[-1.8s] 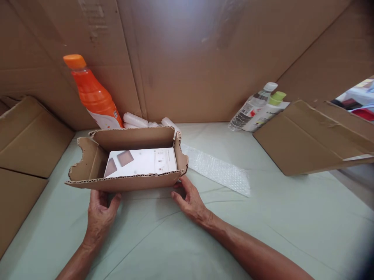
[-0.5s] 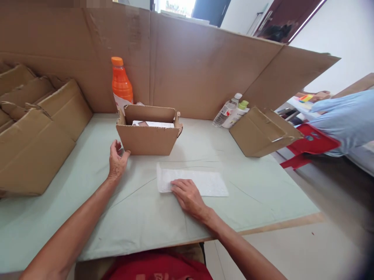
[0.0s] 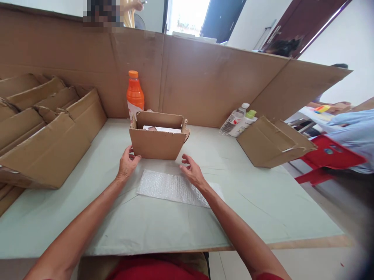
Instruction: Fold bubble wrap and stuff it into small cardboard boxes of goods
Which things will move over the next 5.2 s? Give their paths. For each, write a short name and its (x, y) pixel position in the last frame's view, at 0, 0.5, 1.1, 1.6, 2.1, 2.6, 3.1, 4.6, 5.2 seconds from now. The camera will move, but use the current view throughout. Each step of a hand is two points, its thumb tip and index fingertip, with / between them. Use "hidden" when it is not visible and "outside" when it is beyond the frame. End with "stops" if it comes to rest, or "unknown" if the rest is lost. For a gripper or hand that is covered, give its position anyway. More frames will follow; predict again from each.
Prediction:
long bubble wrap strip: (178, 189) (183, 189) (186, 189) (177, 191) (177, 191) (181, 191) (177, 193) (160, 189) (163, 188)
left hand: (139, 155)/(134, 145) (148, 181)/(154, 170) (149, 191)/(153, 186) (140, 155)/(130, 143) (144, 162)/(135, 148) (153, 201)/(157, 195) (168, 192)/(168, 182) (140, 184)/(138, 179) (146, 192)/(142, 176)
right hand: (180, 166)/(179, 155) (172, 184)/(167, 173) (219, 196)/(216, 188) (180, 162)/(178, 149) (179, 165)/(175, 153) (212, 192)/(215, 191) (197, 189)/(199, 172) (187, 186)/(188, 188) (183, 195)/(183, 180)

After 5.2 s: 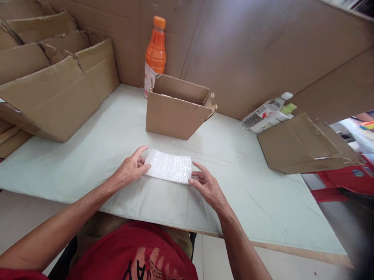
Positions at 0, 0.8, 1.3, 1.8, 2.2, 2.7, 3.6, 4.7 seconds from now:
cardboard box with white product carton: (177, 109) (177, 109) (177, 109) (177, 109) (177, 113) (230, 168) (350, 222) (324, 195)
long bubble wrap strip: (169, 166) (185, 93) (183, 97) (187, 94) (180, 98) (236, 159) outside hidden
cardboard box with white product carton: (51, 100) (51, 100) (51, 100) (51, 100) (51, 100) (51, 100) hidden (39, 104)
right hand: (189, 177)/(191, 163) (202, 79)/(198, 102) (190, 94)/(198, 107) (212, 84)/(208, 103) (195, 129)/(196, 120) (242, 211)/(270, 190) (335, 243)/outside (188, 213)/(189, 197)

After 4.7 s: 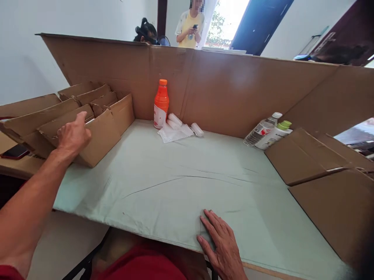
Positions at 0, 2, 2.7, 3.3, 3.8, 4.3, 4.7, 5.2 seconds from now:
cardboard box with white product carton: (88, 138) (175, 137) stops
small bubble wrap roll: (198, 130) (207, 127) (197, 193) (177, 223) (179, 213) (188, 199) (190, 198) (182, 201)
left hand: (98, 127)/(100, 113) (161, 153)/(155, 149) (175, 186)/(167, 162) (166, 227)/(168, 224) (164, 214)/(170, 216) (169, 195)/(174, 201) (176, 196)/(174, 189) (169, 215)/(176, 200)
right hand: (201, 235)/(199, 216) (209, 136)/(209, 135) (218, 188)/(212, 190) (179, 202)/(174, 199) (199, 195)/(194, 189) (198, 190)/(196, 185) (180, 233)/(183, 215) (194, 230)/(190, 221)

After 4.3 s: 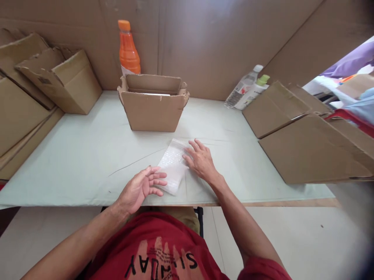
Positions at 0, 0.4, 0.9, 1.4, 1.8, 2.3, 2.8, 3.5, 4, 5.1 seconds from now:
small bubble wrap roll: (174, 166) (176, 165) (168, 169) (169, 175) (166, 170) (161, 183) (169, 173) (184, 94) (176, 97) hidden
left hand: (153, 166)/(161, 170) (162, 166)/(160, 160) (158, 183)/(163, 169) (156, 186)/(163, 171) (156, 174)/(152, 158) (159, 184)/(155, 158) (163, 183)/(164, 157) (152, 139)/(155, 134) (151, 138)/(156, 134) (142, 121)/(138, 113)
right hand: (184, 156)/(182, 152) (170, 196)/(170, 180) (181, 190)/(177, 184) (175, 187)/(169, 181) (173, 181)/(169, 175) (169, 190)/(171, 169) (173, 176)/(173, 161) (188, 92)/(188, 86) (180, 102)/(181, 102) (181, 122)/(182, 119)

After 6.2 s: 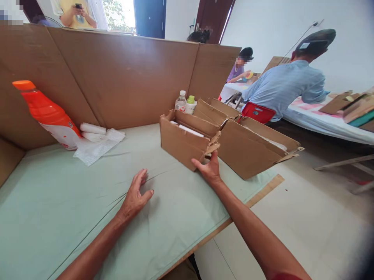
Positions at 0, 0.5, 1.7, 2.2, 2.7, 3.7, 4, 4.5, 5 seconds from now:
cardboard box with white product carton: (187, 140) (195, 128) (187, 125) stops
cardboard box with red snack packets: (9, 159) hidden outside (10, 222) (30, 201) (27, 200) (26, 200) (26, 200) (16, 200)
creased bubble wrap strip: (98, 142) (98, 142) (98, 142) (98, 142) (98, 142) (98, 142) (103, 136) (116, 149) (115, 154)
left hand: (151, 189)/(147, 170) (148, 195)/(151, 184) outside outside (18, 241)/(1, 233) (23, 229)/(6, 226) (26, 230)/(5, 227) (25, 229)/(4, 223) (23, 229)/(1, 224)
right hand: (192, 158)/(207, 143) (195, 153)/(200, 144) (120, 191)/(118, 181) (119, 187)/(119, 179) (84, 194)/(83, 188) (106, 143)/(100, 138) (95, 143)/(88, 137) (128, 138)/(130, 134) (91, 206)/(90, 181)

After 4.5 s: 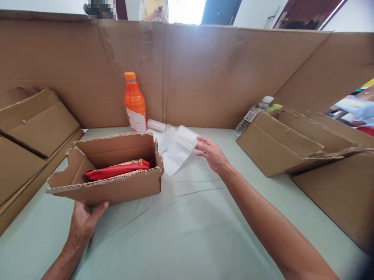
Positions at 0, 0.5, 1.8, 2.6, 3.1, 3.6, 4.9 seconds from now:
cardboard box with red snack packets: (111, 173) (107, 171) (127, 150) (129, 153) stops
creased bubble wrap strip: (179, 149) (184, 156) (188, 151) (194, 201) (194, 202) (192, 204) (193, 196)
left hand: (109, 198)/(95, 185) (108, 198)/(94, 185) (122, 178)/(110, 172) (129, 211)/(126, 191) (183, 243)/(191, 234) (183, 240)/(189, 236) (182, 238)/(188, 238)
right hand: (198, 142)/(196, 138) (158, 202)/(157, 175) (176, 169)/(174, 162) (209, 208)/(202, 203) (210, 166)/(204, 167) (216, 158)/(209, 158) (201, 187)/(194, 186)

